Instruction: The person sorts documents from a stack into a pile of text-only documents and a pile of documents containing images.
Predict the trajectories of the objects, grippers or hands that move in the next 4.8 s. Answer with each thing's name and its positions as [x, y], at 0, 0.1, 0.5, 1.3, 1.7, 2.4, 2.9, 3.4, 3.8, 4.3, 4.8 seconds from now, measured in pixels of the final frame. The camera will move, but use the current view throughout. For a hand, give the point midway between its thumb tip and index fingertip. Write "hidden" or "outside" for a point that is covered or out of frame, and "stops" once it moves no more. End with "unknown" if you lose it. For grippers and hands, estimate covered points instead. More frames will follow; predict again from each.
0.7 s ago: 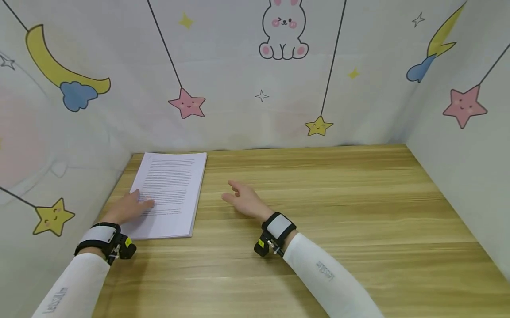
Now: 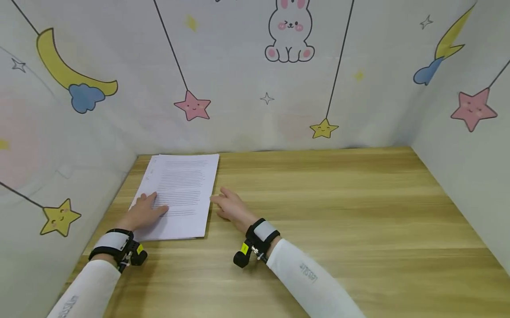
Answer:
printed text sheet: [177, 193] [179, 193] [201, 192] [233, 176] [261, 174] [311, 169] [339, 180] [346, 189] stops
left hand: [159, 199] [161, 199] [179, 200] [201, 185] [231, 181] [276, 183] [301, 192] [311, 202] [310, 207] [290, 196] [244, 183]
right hand: [213, 190] [213, 190] [212, 195] [252, 181] [281, 180] [332, 177] [359, 182] [369, 191] [371, 196] [360, 185] [318, 174]

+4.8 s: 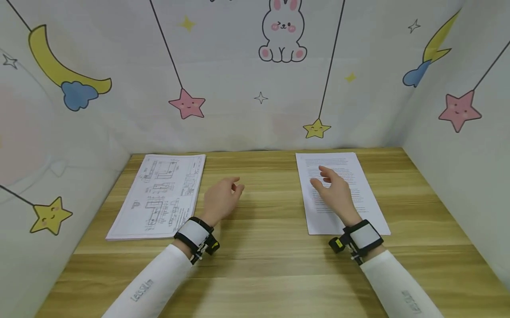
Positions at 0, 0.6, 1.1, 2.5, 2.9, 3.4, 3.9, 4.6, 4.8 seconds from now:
technical drawing sheet: [160, 193] [160, 193] [160, 193] [160, 193] [170, 193] [187, 195] [200, 190] [228, 173] [239, 175]
left hand: [238, 182] [200, 176] [169, 179] [146, 197] [152, 198] [167, 199] [178, 194] [190, 172] [200, 173]
right hand: [311, 173] [279, 172] [259, 177] [210, 191] [202, 193] [203, 194] [215, 192] [245, 179] [255, 180]

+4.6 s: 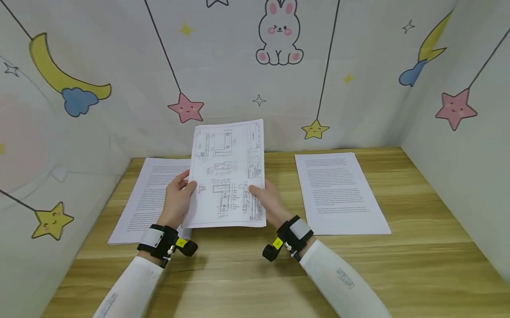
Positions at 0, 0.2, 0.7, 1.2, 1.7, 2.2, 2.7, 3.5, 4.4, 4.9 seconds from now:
technical drawing sheet: [227, 175] [238, 177] [250, 190] [251, 192] stops
printed text sheet: [155, 197] [155, 197] [155, 197] [155, 197] [155, 197] [155, 197] [155, 197] [155, 197] [176, 196] [181, 197]
left hand: [189, 175] [200, 175] [217, 186] [217, 190] [217, 195] [216, 195] [192, 186] [146, 196] [150, 200] [156, 202]
right hand: [244, 181] [255, 182] [264, 190] [272, 188] [272, 197] [273, 193] [259, 178] [218, 186] [204, 195] [205, 197]

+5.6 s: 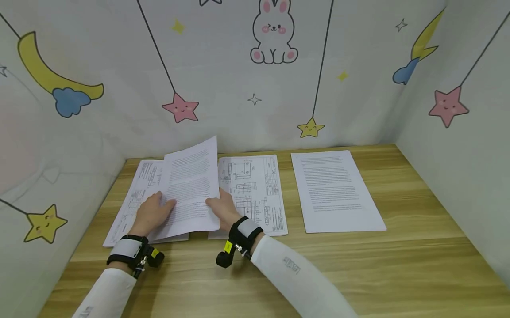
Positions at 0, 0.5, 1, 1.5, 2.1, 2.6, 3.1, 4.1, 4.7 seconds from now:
printed text sheet: [189, 190] [204, 175] [233, 167] [269, 156] [306, 165] [327, 181] [332, 187] [336, 189] [336, 189]
left hand: [164, 196] [171, 185] [200, 179] [237, 180] [270, 189] [292, 198] [302, 207] [263, 190] [213, 183]
right hand: [204, 191] [225, 180] [256, 171] [293, 163] [327, 172] [350, 182] [356, 190] [320, 175] [270, 175]

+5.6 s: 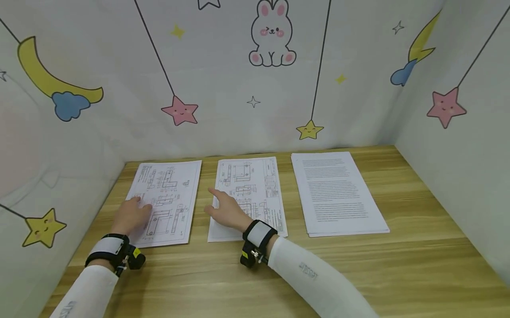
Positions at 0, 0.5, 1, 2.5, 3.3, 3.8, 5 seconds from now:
technical drawing sheet: [158, 201] [160, 202] [166, 202] [197, 195] [242, 181] [249, 195] [248, 196]
left hand: [143, 202] [141, 205] [148, 205] [174, 200] [206, 181] [215, 192] [195, 190]
right hand: [205, 196] [195, 196] [204, 195] [217, 192] [260, 180] [267, 188] [250, 180]

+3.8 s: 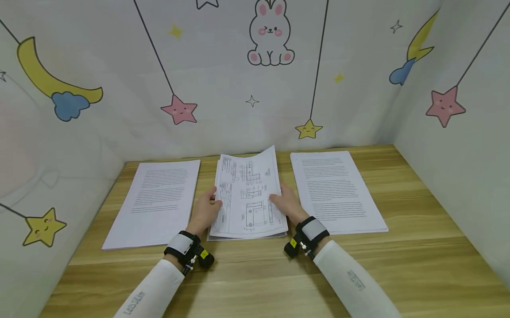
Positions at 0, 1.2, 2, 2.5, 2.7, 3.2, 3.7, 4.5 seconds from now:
left hand: [214, 192] [194, 189] [141, 200] [140, 205] stops
right hand: [266, 187] [248, 180] [206, 192] [198, 196] [196, 196] [197, 194] [198, 194] [202, 196]

